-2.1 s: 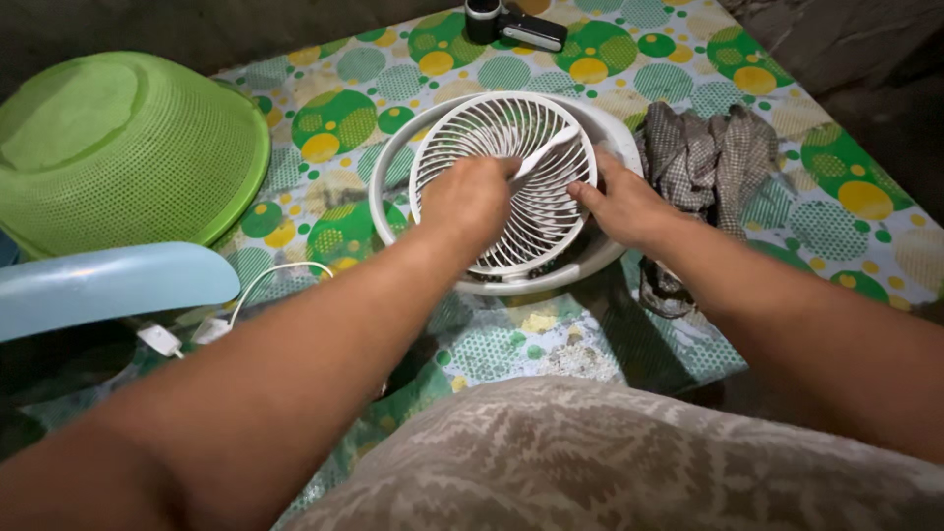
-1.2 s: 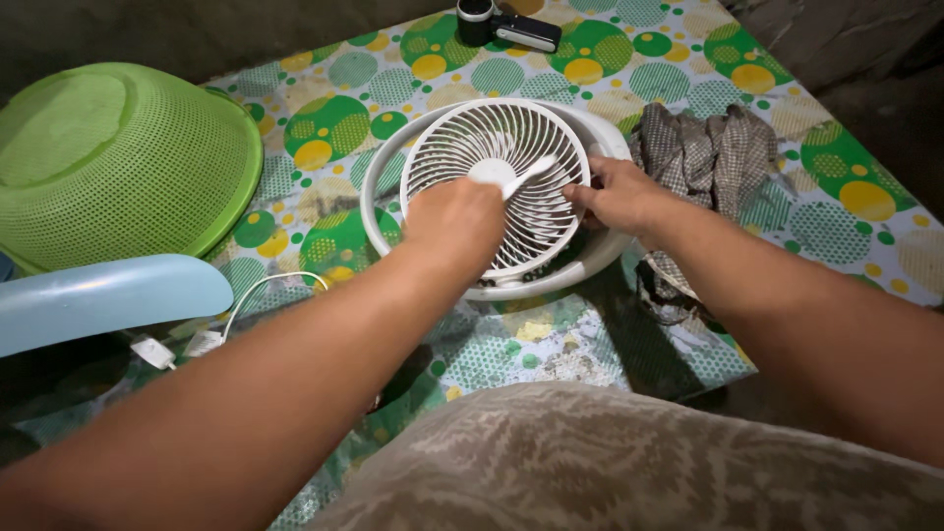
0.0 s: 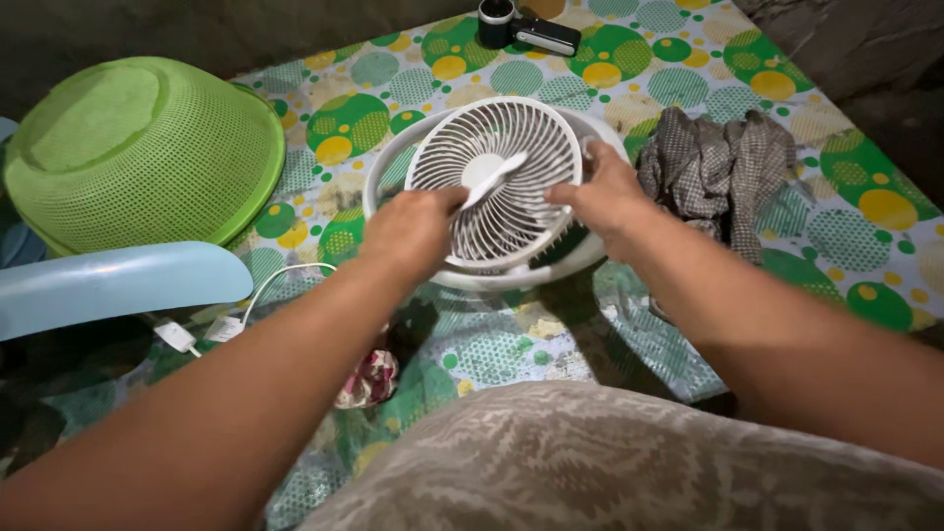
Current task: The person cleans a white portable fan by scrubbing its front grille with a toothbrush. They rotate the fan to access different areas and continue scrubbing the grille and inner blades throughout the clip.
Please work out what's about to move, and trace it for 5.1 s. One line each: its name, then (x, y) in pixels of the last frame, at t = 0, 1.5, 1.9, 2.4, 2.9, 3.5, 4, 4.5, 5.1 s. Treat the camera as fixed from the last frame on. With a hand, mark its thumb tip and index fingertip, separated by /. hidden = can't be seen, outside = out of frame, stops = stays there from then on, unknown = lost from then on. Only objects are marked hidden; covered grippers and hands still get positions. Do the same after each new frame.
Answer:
white toothbrush: (488, 181) (489, 183) (514, 160) (530, 150) (510, 168) (507, 174) (480, 194) (516, 134) (507, 94)
left hand: (455, 213)/(469, 195) (450, 223)/(471, 206) (475, 195)/(490, 186) (489, 186)/(509, 170) (460, 204)/(487, 181) (437, 207)/(481, 179) (420, 241)/(458, 208) (482, 174)/(497, 163) (475, 138)/(497, 117)
right hand: (547, 195)/(586, 143) (522, 195)/(528, 195) (519, 194)/(532, 202) (518, 195)/(532, 195) (520, 196)/(530, 189) stops

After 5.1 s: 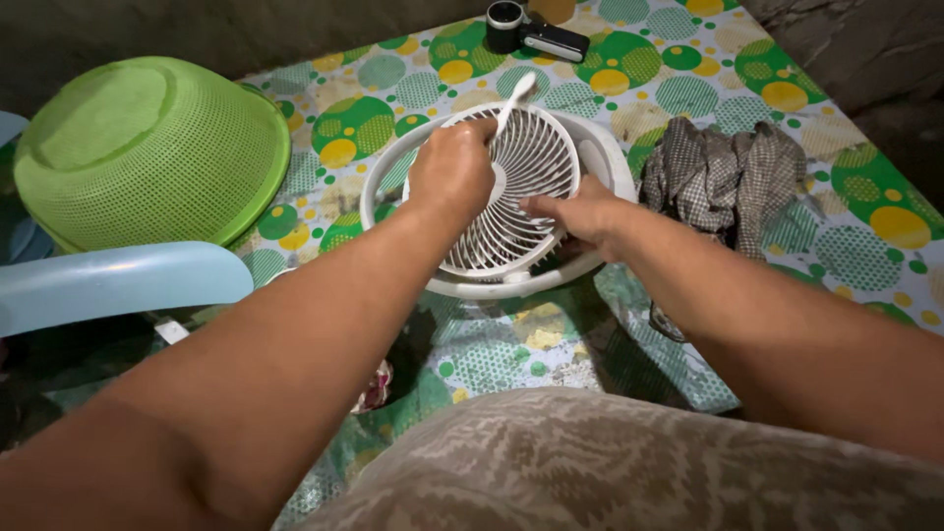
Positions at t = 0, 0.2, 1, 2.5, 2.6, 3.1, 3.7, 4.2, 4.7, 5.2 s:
white toothbrush: (509, 108) (504, 154) (490, 180) (504, 143) (503, 129) (490, 169) (492, 159) (489, 166) (475, 134) (461, 123)
left hand: (477, 151)/(499, 130) (468, 195)/(488, 184) (456, 227)/(477, 206) (478, 197)/(489, 188) (487, 171)/(488, 173) (461, 221)/(474, 208) (471, 204)/(472, 209) (465, 219)/(474, 214) (461, 171)/(464, 172) (446, 159)/(448, 159)

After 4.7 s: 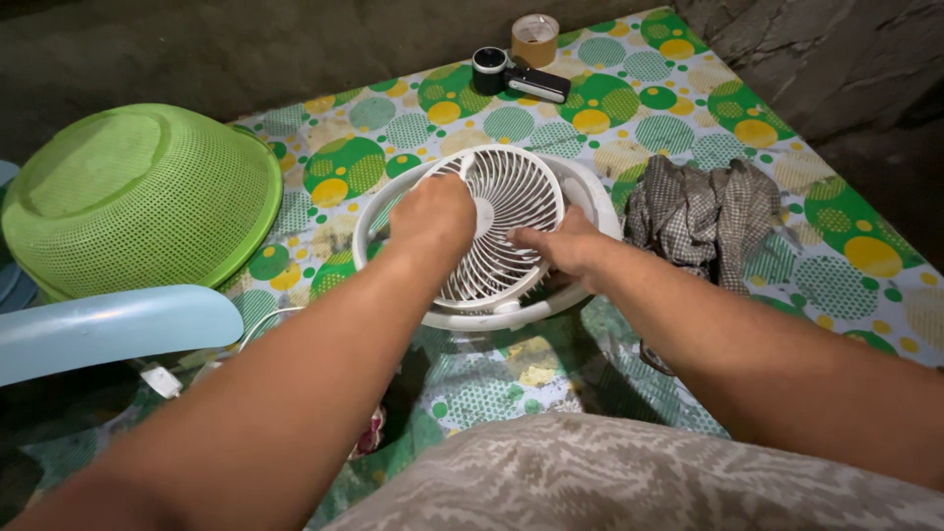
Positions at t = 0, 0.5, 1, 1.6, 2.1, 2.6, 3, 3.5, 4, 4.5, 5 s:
white toothbrush: (465, 168) (451, 158) (435, 176) (459, 202) (458, 200) (452, 197) (407, 196) (424, 194) (420, 198) (456, 199) (454, 200)
left hand: (452, 204)/(454, 205) (436, 192)/(438, 192) (414, 213)/(423, 204) (433, 243)/(441, 241) (430, 242)/(439, 235) (419, 254)/(430, 247) (391, 236)/(406, 222) (403, 229)/(401, 219) (400, 233)/(408, 220) (436, 251)/(448, 233) (425, 260)/(444, 225)

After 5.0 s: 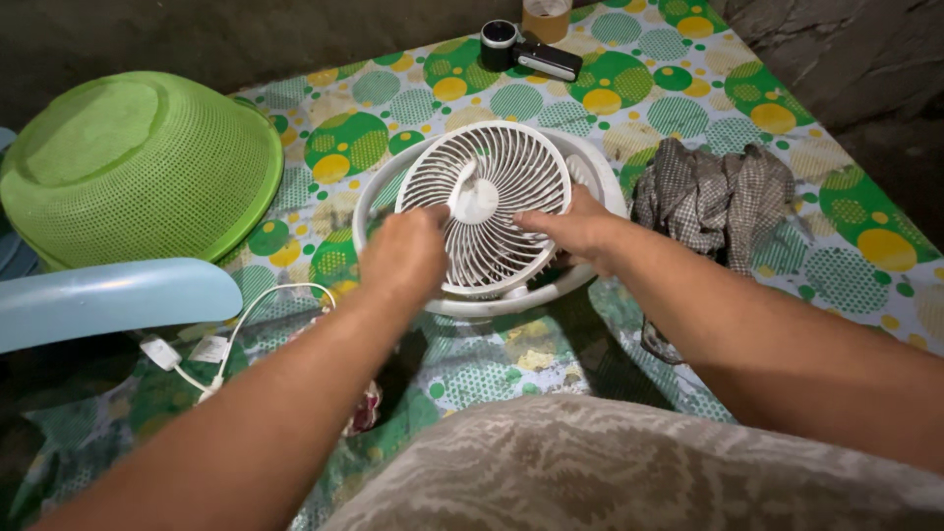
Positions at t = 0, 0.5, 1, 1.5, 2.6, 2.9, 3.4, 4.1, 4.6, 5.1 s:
white toothbrush: (459, 186) (458, 190) (451, 198) (460, 195) (450, 204) (410, 187) (409, 188) (454, 188) stops
left hand: (429, 246)/(448, 212) (433, 248)/(451, 219) (423, 247)/(446, 224) (434, 246)/(451, 234) (427, 261)/(450, 235) (395, 239)/(413, 217) (399, 220)/(415, 210) (433, 240)/(446, 231) (430, 243)/(437, 235) (420, 243)/(441, 230)
right hand: (519, 223)/(529, 200) (516, 225)/(533, 203) (521, 226)/(524, 206) (525, 227)/(532, 209) (522, 235)/(543, 210) (524, 233)/(541, 208) (522, 223)/(562, 204) (520, 225)/(560, 212) (520, 222)/(566, 207) (523, 223)/(572, 207)

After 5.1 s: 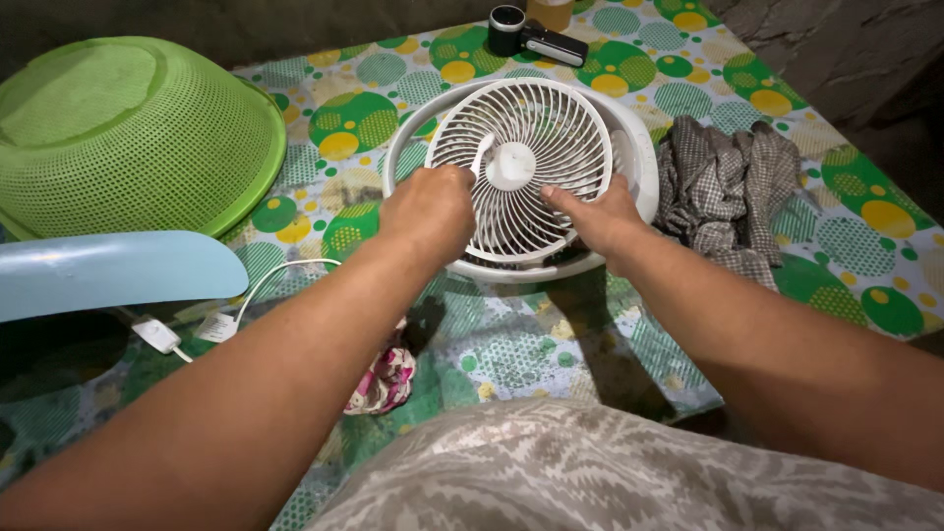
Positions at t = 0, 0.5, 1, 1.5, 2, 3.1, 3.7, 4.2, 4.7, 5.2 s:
white portable fan: (519, 176) (522, 176) (520, 175) (517, 176) (519, 173) (455, 170) (453, 186) (449, 193) (467, 178) (482, 139)
white toothbrush: (479, 155) (481, 156) (477, 161) (470, 165) (433, 181) (398, 219) (402, 211) (397, 191) (391, 168) (423, 92)
left hand: (450, 208)/(468, 196) (461, 214)/(472, 201) (458, 212)/(462, 207) (451, 218)/(466, 200) (420, 231)/(427, 228) (390, 260)/(393, 255) (395, 266)/(398, 249) (420, 277)/(414, 248) (405, 187)/(412, 198) (448, 105)/(423, 133)
right hand: (547, 193)/(592, 180) (548, 192)/(579, 178) (546, 193)/(591, 184) (543, 191)/(585, 176) (544, 192)/(577, 183) (485, 199)/(525, 134) (484, 242)/(486, 188) (484, 262)/(481, 216) (491, 220)/(501, 152) (511, 186)/(516, 94)

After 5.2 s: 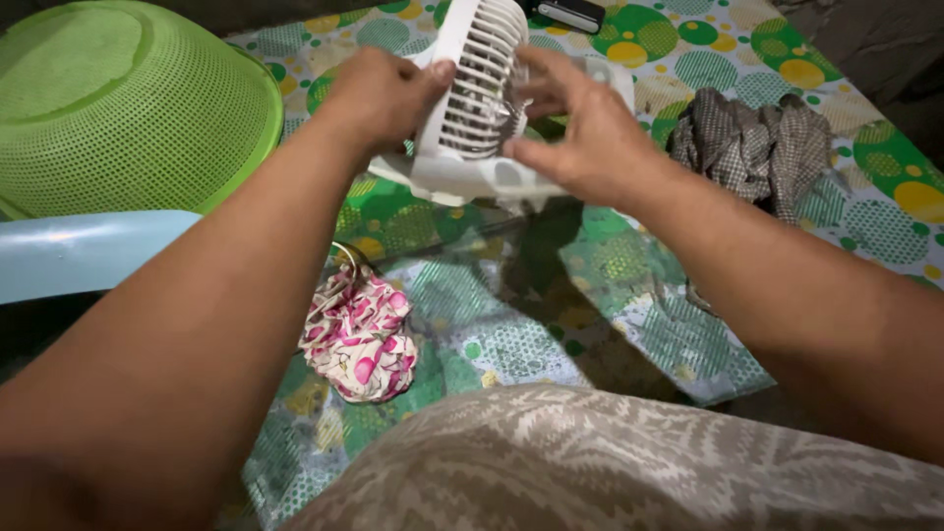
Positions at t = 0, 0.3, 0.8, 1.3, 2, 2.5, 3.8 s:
white portable fan: (487, 106) (488, 98) (522, 98) (513, 133) (522, 144) (526, 139) (565, 131)
white toothbrush: (423, 56) (426, 22) (313, 33) (383, 54) (388, 45) (398, 46) (442, 47)
left hand: (450, 70)/(425, 101) (445, 48)/(427, 76) (347, 73)/(345, 56) (387, 84)/(406, 94) (413, 91)/(413, 93) (419, 91)/(418, 98) (454, 99)/(467, 61)
right hand: (517, 157)/(523, 56) (533, 192)/(527, 132) (593, 12)/(604, 13) (631, 57)/(613, 74) (638, 94)/(617, 108) (645, 92)/(620, 107) (682, 142)/(657, 161)

